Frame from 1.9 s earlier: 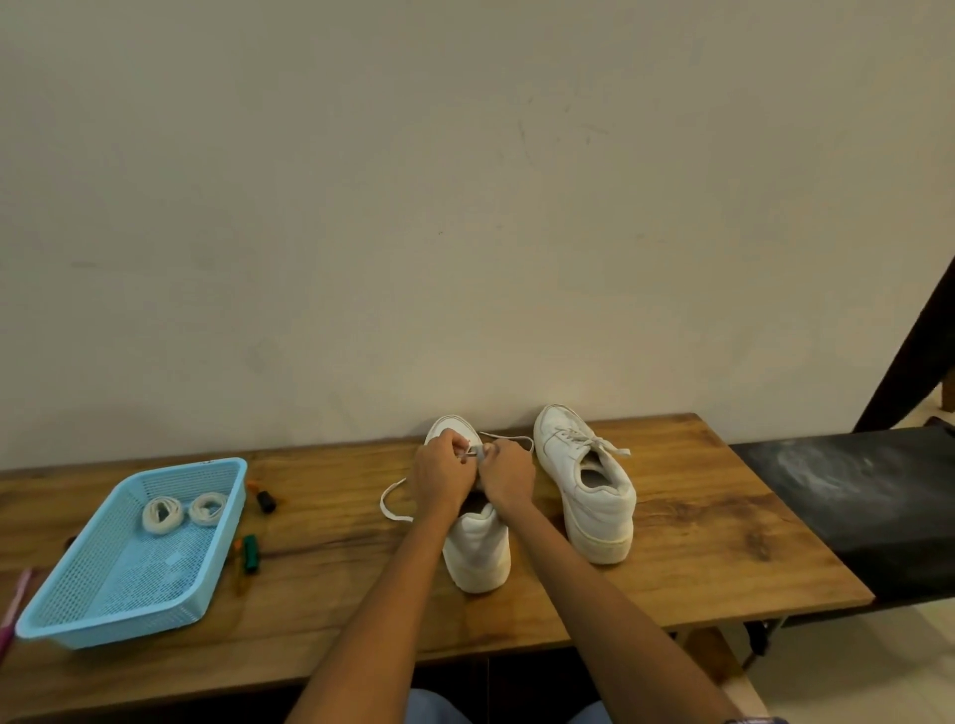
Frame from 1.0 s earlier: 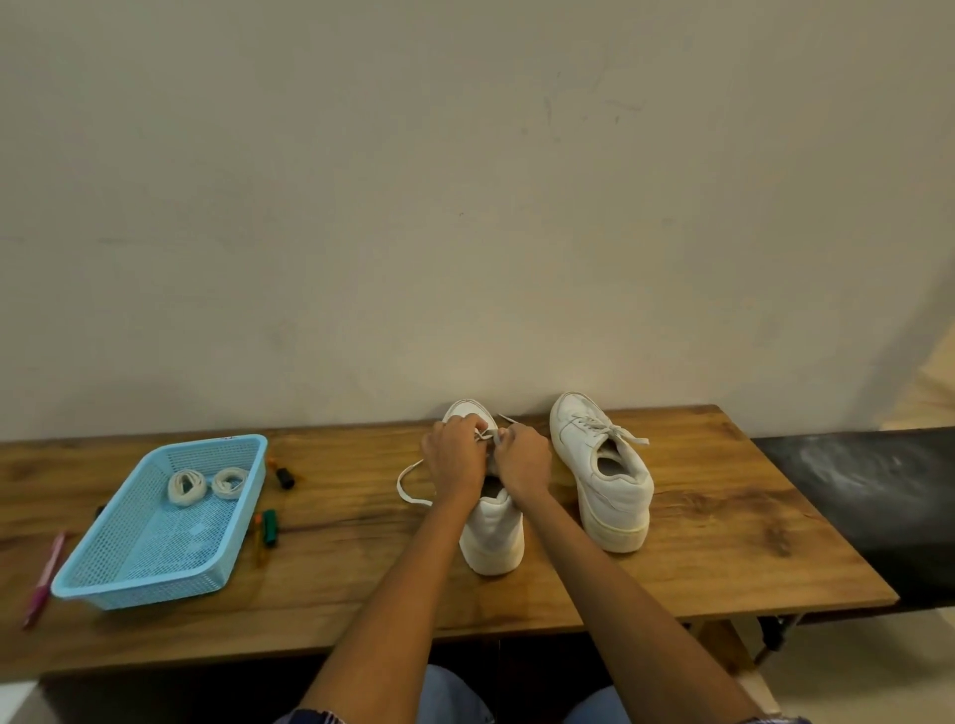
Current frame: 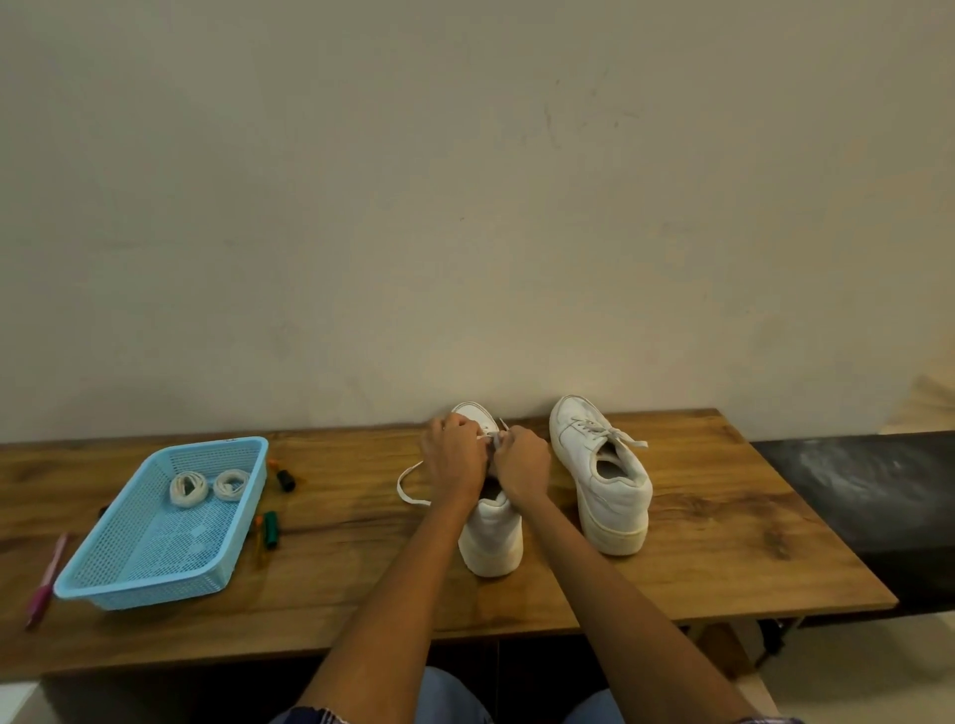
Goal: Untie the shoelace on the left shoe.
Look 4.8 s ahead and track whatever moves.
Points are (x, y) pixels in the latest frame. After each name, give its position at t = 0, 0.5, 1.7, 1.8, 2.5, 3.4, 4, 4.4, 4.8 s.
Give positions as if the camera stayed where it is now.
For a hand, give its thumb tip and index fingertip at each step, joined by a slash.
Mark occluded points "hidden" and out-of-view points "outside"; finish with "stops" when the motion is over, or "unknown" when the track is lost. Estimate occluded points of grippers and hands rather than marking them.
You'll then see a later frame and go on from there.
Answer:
white shoelace: (486, 437) (449, 446) (449, 454) (459, 451) (469, 438) stops
left hand: (482, 426)/(472, 421) (399, 447)/(404, 450) (414, 439)/(380, 421) (437, 427)/(414, 410) (452, 435)/(449, 446) (446, 437)/(450, 446) (448, 436)/(457, 442) stops
right hand: (502, 431)/(504, 446) (511, 436)/(509, 444) (511, 433)/(508, 446) (510, 434)/(505, 447) (506, 432)/(499, 445) (468, 434)/(476, 431) (477, 424)/(479, 426) (473, 432)/(481, 433) (471, 433)/(476, 426)

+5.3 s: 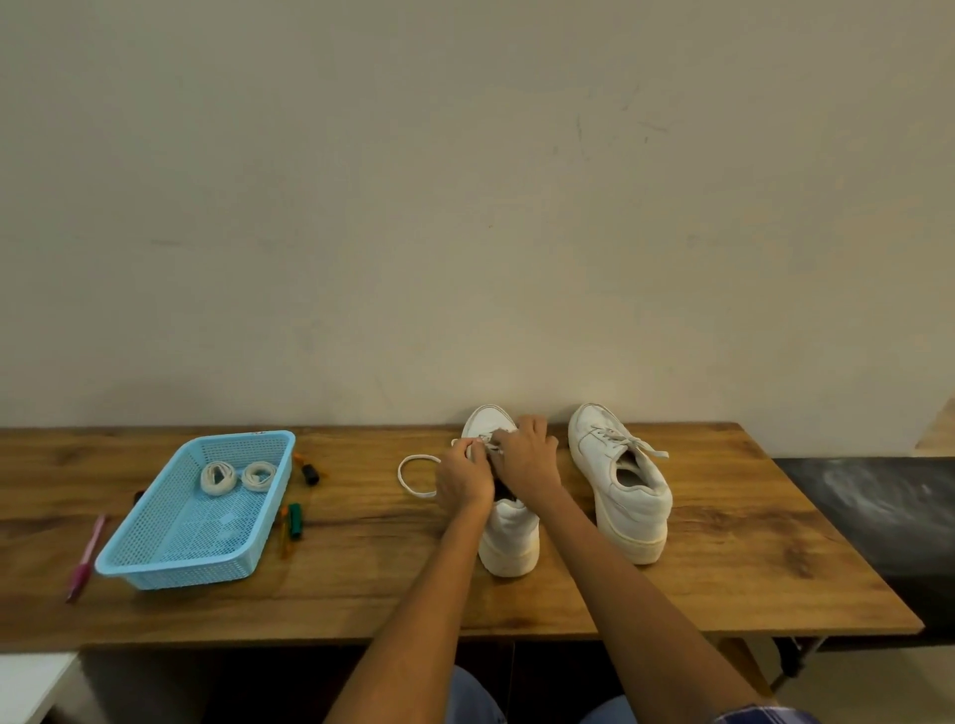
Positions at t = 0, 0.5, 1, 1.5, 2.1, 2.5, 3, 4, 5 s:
white shoelace: (486, 442) (484, 441) (507, 442) (478, 442) (485, 439) (502, 434) stops
left hand: (471, 438)/(482, 444) (471, 438)/(482, 446) (472, 438)/(478, 443) (472, 438)/(481, 445) (473, 440)/(481, 447) (486, 427)/(494, 427) (495, 427)/(492, 431) (492, 427)/(489, 426) (491, 426)/(486, 421)
right hand: (493, 439)/(498, 435) (492, 436)/(496, 433) (547, 398)/(554, 414) (488, 432)/(499, 442) (501, 432)/(515, 446) (517, 444)/(516, 443) (516, 436)/(520, 445) stops

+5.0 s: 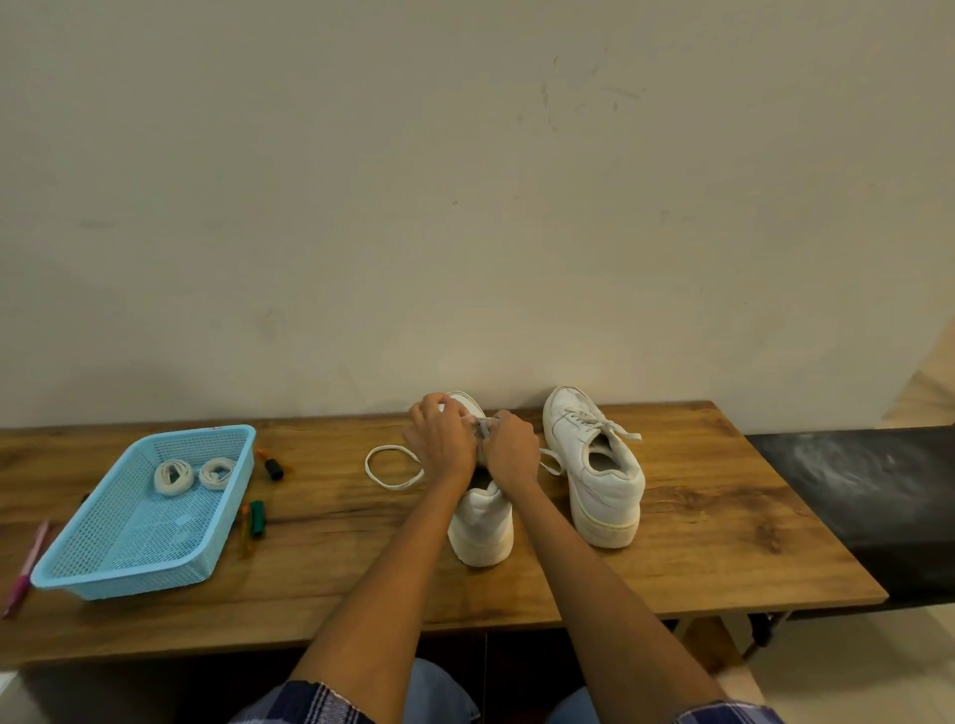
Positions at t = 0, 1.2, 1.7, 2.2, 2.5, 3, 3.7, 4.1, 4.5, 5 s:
white shoelace: (473, 421) (451, 427) (478, 423) (430, 444) (442, 432) (458, 427) (451, 429) (456, 426) (461, 423) (465, 423)
left hand: (461, 413)/(456, 408) (412, 417)/(411, 424) (469, 416)/(467, 424) (378, 454)/(374, 448) (409, 430)/(368, 398) (437, 412)/(388, 415) (440, 431)/(446, 436) stops
right hand: (488, 423)/(493, 430) (492, 428)/(493, 429) (487, 422)/(492, 428) (495, 429)/(493, 429) (493, 430)/(492, 430) (495, 429)/(491, 431) (471, 432)/(466, 409) (475, 426)/(468, 402) (488, 404)/(494, 397) (497, 408)/(502, 395)

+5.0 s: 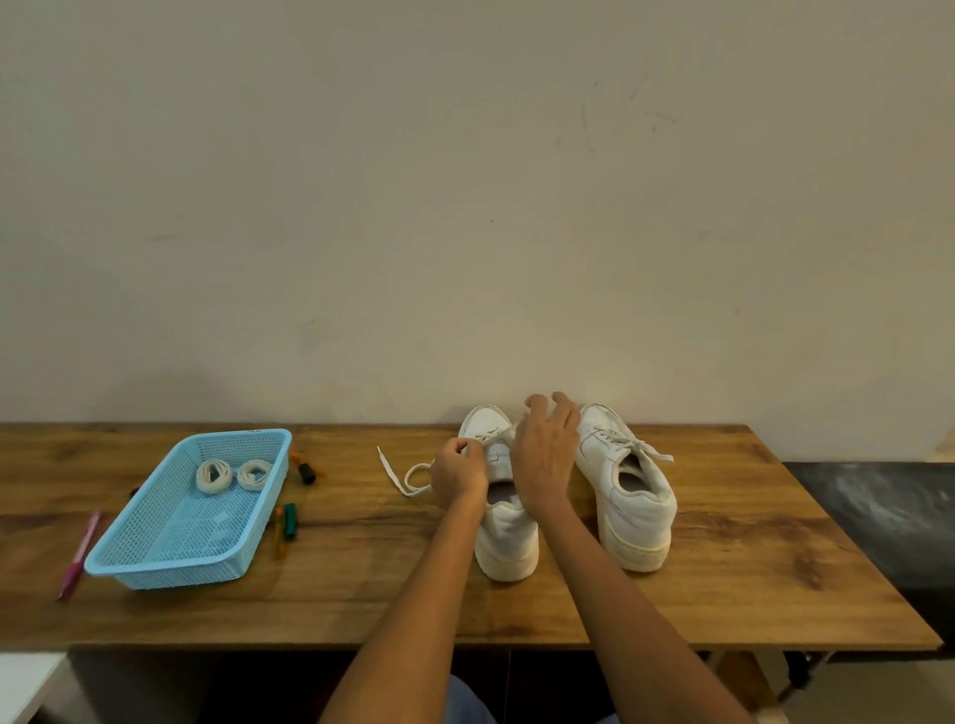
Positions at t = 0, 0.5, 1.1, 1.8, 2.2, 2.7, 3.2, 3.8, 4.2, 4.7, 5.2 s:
left hand: (471, 445)/(480, 445) (471, 444)/(480, 444) (471, 442)/(480, 444) (472, 442)/(481, 441) (473, 444)/(482, 447) (471, 444)/(480, 445) (492, 422)/(491, 420) (485, 425)/(483, 423) (490, 439)/(486, 437) (474, 418)/(472, 424) (507, 431)/(496, 425)
right hand: (527, 423)/(532, 410) (527, 420)/(532, 406) (506, 426)/(509, 406) (503, 425)/(507, 429) (556, 417)/(567, 413) (506, 443)/(523, 443) (516, 428)/(515, 436) (524, 424)/(525, 433) (527, 424)/(524, 436) stops

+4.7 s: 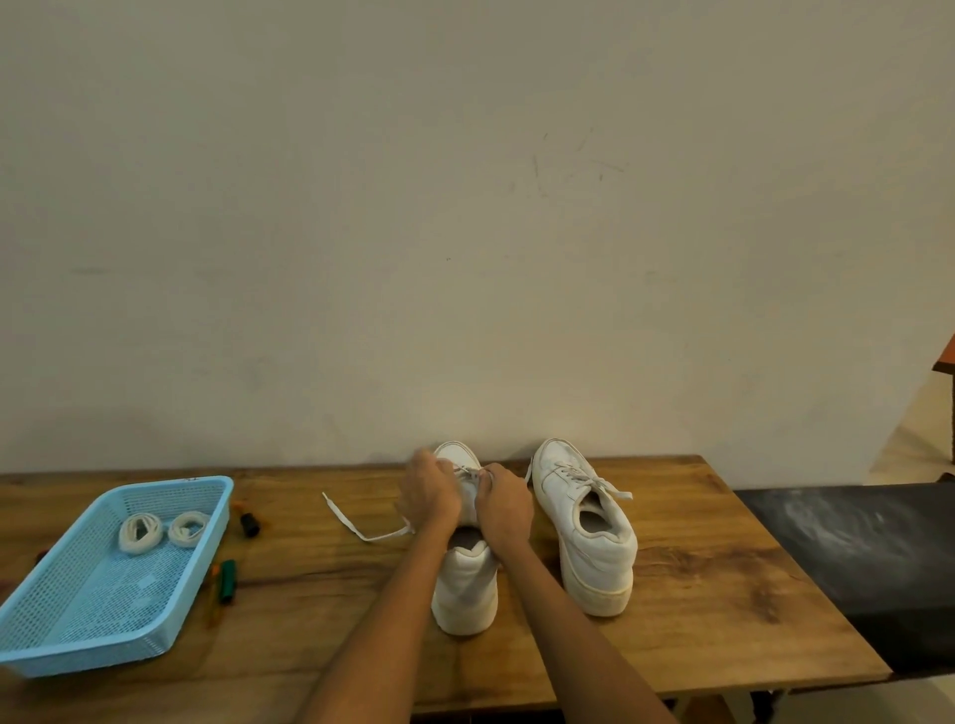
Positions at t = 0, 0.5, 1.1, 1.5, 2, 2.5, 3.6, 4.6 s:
white shoelace: (460, 472) (460, 475) (462, 474) (446, 478) (462, 473) (460, 475) (464, 475) (407, 506)
left hand: (433, 459)/(430, 465) (466, 471)/(456, 465) (454, 467)/(450, 468) (401, 461)/(386, 461) (453, 466)/(450, 471) (446, 439)/(413, 425) (463, 471)/(456, 476) (467, 472)/(459, 472)

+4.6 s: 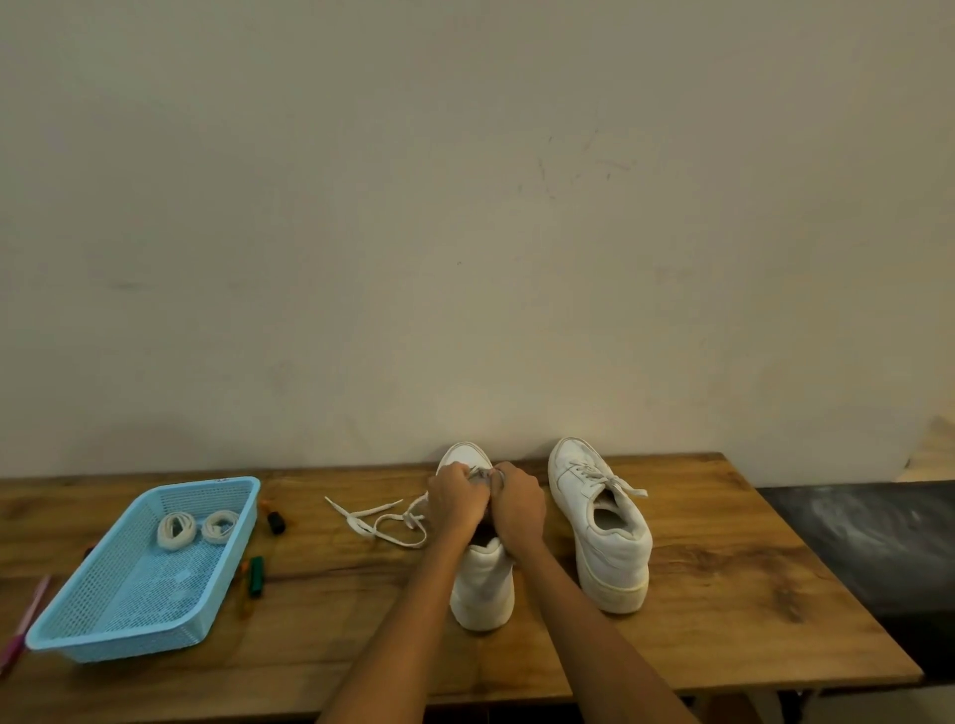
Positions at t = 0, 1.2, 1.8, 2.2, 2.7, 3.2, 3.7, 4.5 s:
white shoelace: (424, 505) (462, 476) (468, 475) (456, 479) (457, 480) (462, 480) (466, 477) (482, 468)
left hand: (482, 471)/(474, 471) (444, 477)/(444, 491) (447, 477)/(443, 497) (451, 477)/(448, 499) (452, 476)/(449, 500) (451, 477)/(450, 497) (449, 478)/(449, 499) (447, 478)/(442, 493)
right hand: (499, 464)/(492, 481) (493, 456)/(497, 457) (487, 483)/(497, 466) (462, 471)/(473, 466) (461, 477)/(466, 472) (462, 476)/(469, 468) (470, 468)/(484, 441) (537, 413)/(532, 419)

